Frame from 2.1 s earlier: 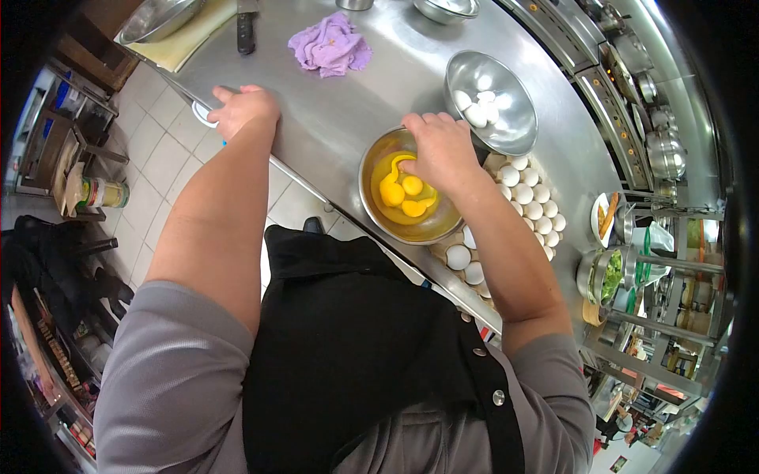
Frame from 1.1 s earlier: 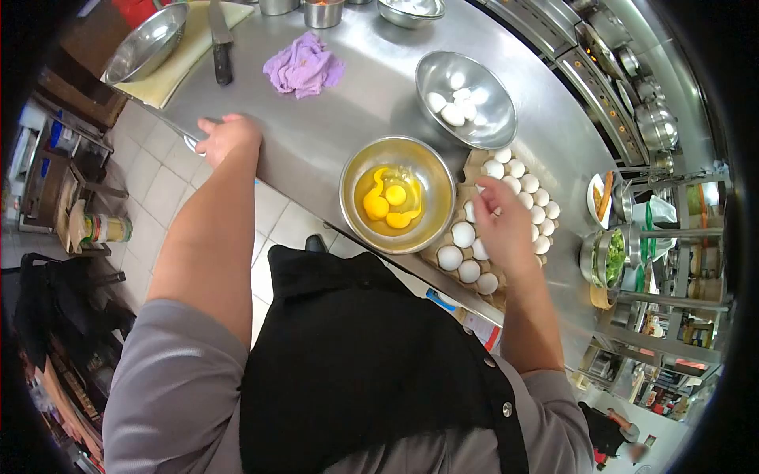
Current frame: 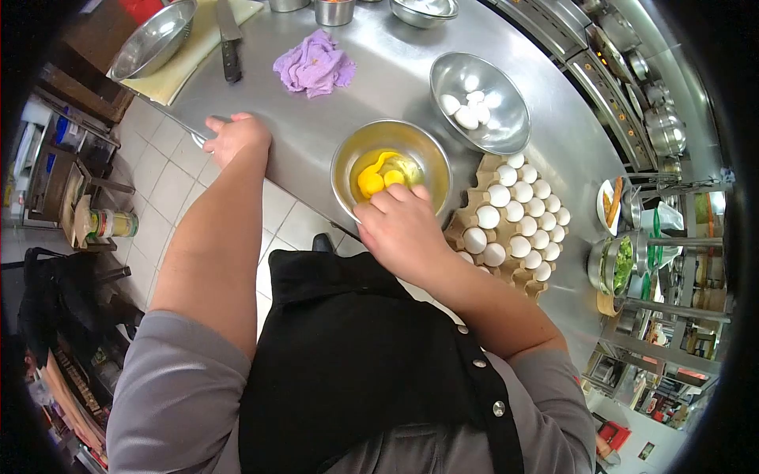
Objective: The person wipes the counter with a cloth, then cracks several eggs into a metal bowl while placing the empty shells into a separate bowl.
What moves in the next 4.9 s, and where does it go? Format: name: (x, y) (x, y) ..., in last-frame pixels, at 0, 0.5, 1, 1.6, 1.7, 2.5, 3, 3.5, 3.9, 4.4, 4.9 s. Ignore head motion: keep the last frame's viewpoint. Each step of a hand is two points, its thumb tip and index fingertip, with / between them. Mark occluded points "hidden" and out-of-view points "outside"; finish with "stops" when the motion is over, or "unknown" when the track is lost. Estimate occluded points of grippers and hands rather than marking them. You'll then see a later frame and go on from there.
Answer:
metal mixing bowl with raw eggs: (391, 175) (380, 172) (380, 172) (380, 172) (380, 172) (374, 164) stops
left hand: (234, 119)/(205, 125) (234, 120)/(205, 126) (235, 117)/(205, 124) (237, 118)/(205, 121) (253, 120)/(216, 109) (342, 211)/(352, 139) (343, 207)/(347, 148) stops
right hand: (368, 228)/(368, 223) (384, 165)/(390, 161) (427, 187)/(413, 185) (450, 191)/(437, 180) (450, 198)/(439, 186) (424, 185)/(418, 183) (408, 177)/(395, 169) (411, 192)/(387, 188) (418, 168)/(398, 160) (420, 185)/(399, 174) (421, 191)/(405, 187)

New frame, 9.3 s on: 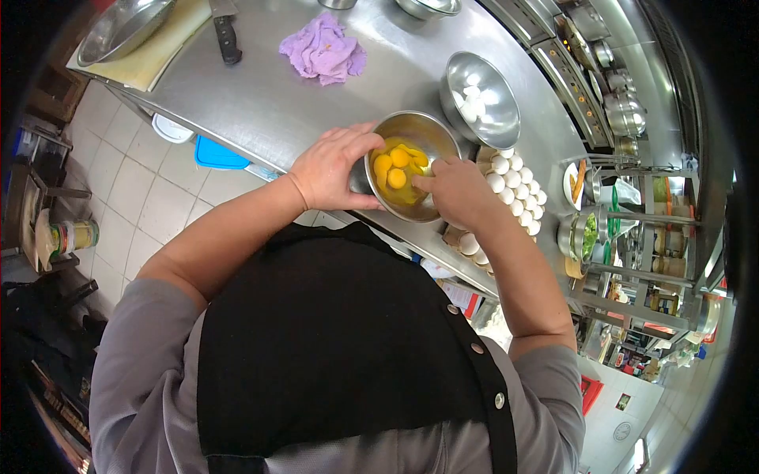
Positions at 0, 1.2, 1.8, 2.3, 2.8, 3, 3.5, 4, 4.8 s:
right hand: (437, 193)/(423, 187) (439, 199)/(423, 195) (439, 205)/(427, 200) (438, 202)/(422, 197) (436, 207)/(426, 204) (440, 220)/(437, 220) (436, 228)/(443, 227) (526, 114)/(526, 110) (455, 189)/(440, 183)

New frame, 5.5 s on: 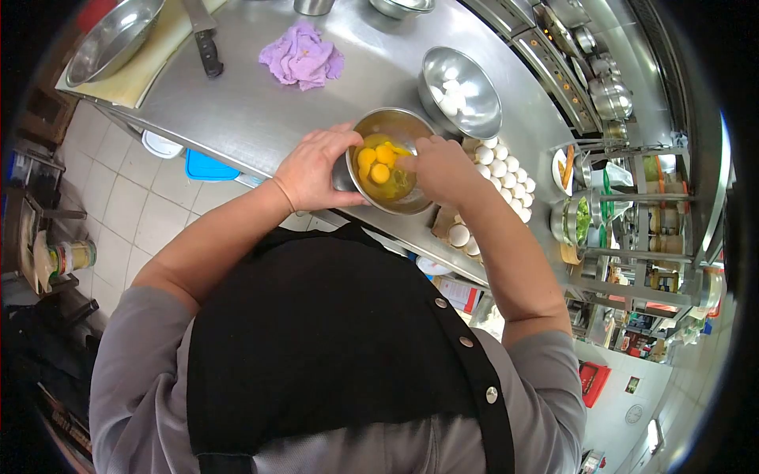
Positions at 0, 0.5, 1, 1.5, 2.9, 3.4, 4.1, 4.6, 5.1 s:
right hand: (425, 174)/(401, 166) (425, 182)/(414, 179) (426, 183)/(407, 177) (424, 184)/(407, 179) (422, 183)/(408, 178) (424, 185)/(409, 179) (424, 184)/(406, 180) stops

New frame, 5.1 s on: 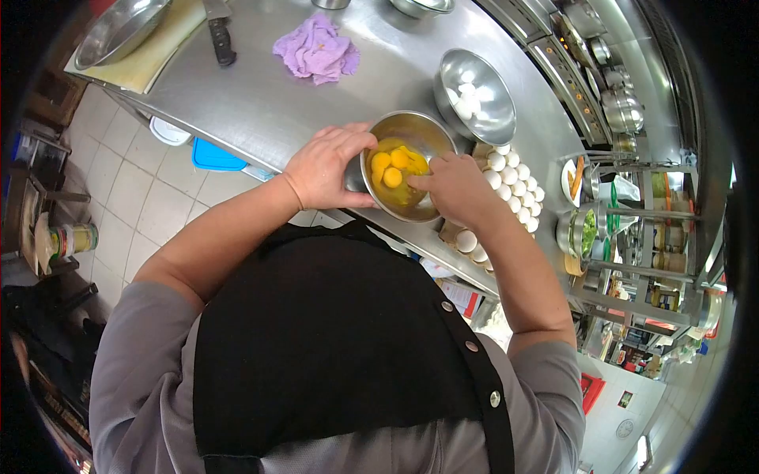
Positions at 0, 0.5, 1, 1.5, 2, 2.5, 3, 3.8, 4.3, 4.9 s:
right hand: (436, 191)/(414, 185) (437, 194)/(417, 185) (436, 192)/(419, 185) (440, 193)/(423, 187) (436, 195)/(420, 186) (436, 194)/(421, 188) (434, 198)/(422, 193) (432, 216)/(434, 217) (428, 229)/(429, 224) (533, 85)/(545, 92)

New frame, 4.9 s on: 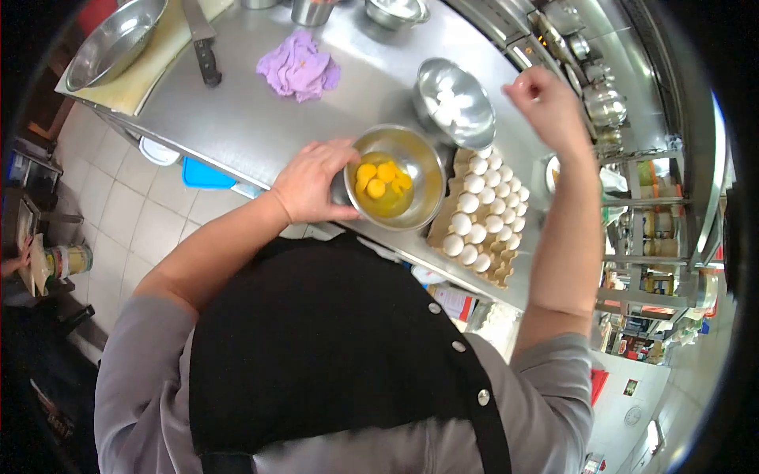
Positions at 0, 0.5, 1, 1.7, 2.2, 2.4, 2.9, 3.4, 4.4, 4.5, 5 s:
white egg: (482, 263) (482, 263) (482, 263) (482, 263) (482, 263) (482, 263) (482, 263) (482, 263) (532, 251) (541, 271) (519, 306)
left hand: (350, 209)/(355, 157) (356, 213)/(359, 156) (240, 232)/(198, 180) (193, 233)/(172, 224) (229, 130)/(209, 147) (237, 135)/(203, 164) (236, 138)/(199, 170) (230, 138)/(199, 167) (230, 137)/(193, 167) (233, 138)/(197, 168) (353, 151)/(341, 157)
right hand: (506, 88)/(519, 94) (419, 92)/(415, 81) (302, 78)/(311, 70) (396, 68)/(388, 53) (544, 258)/(546, 248) (525, 281)/(528, 272) (489, 282)/(498, 275) (510, 250)/(516, 241) (537, 252)/(532, 241) (545, 270)/(538, 256) (523, 297)/(519, 288)

